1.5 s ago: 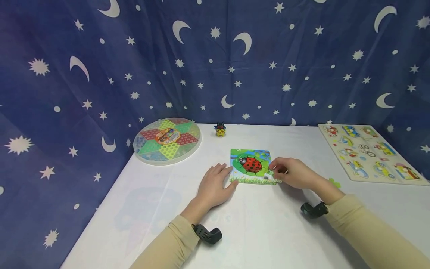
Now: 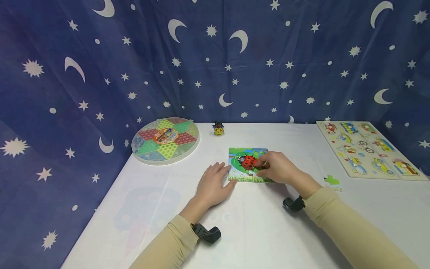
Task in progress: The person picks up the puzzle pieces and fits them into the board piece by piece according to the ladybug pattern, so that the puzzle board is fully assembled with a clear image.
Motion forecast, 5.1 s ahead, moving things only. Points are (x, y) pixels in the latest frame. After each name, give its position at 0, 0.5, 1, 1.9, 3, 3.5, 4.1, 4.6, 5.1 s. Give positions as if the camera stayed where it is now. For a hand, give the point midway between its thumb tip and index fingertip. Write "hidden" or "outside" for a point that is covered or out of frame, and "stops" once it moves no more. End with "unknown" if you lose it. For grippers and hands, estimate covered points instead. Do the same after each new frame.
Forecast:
green jigsaw piece with ladybug legs: (257, 173) (250, 173) (248, 174) (247, 176) (251, 176) stops
green and white jigsaw piece: (332, 182) (332, 182) (332, 182) (332, 182) hidden (333, 183) (325, 185) (309, 181) (291, 178)
right hand: (256, 172) (249, 172) (247, 172) (248, 173) (305, 176) (323, 186) (319, 186) (303, 184) (288, 179)

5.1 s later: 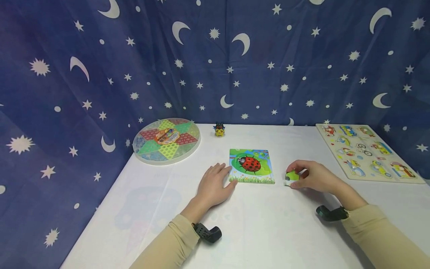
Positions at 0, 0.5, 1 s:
green and white jigsaw piece: (292, 179) (276, 176) (265, 174)
right hand: (288, 180) (273, 177) (263, 174)

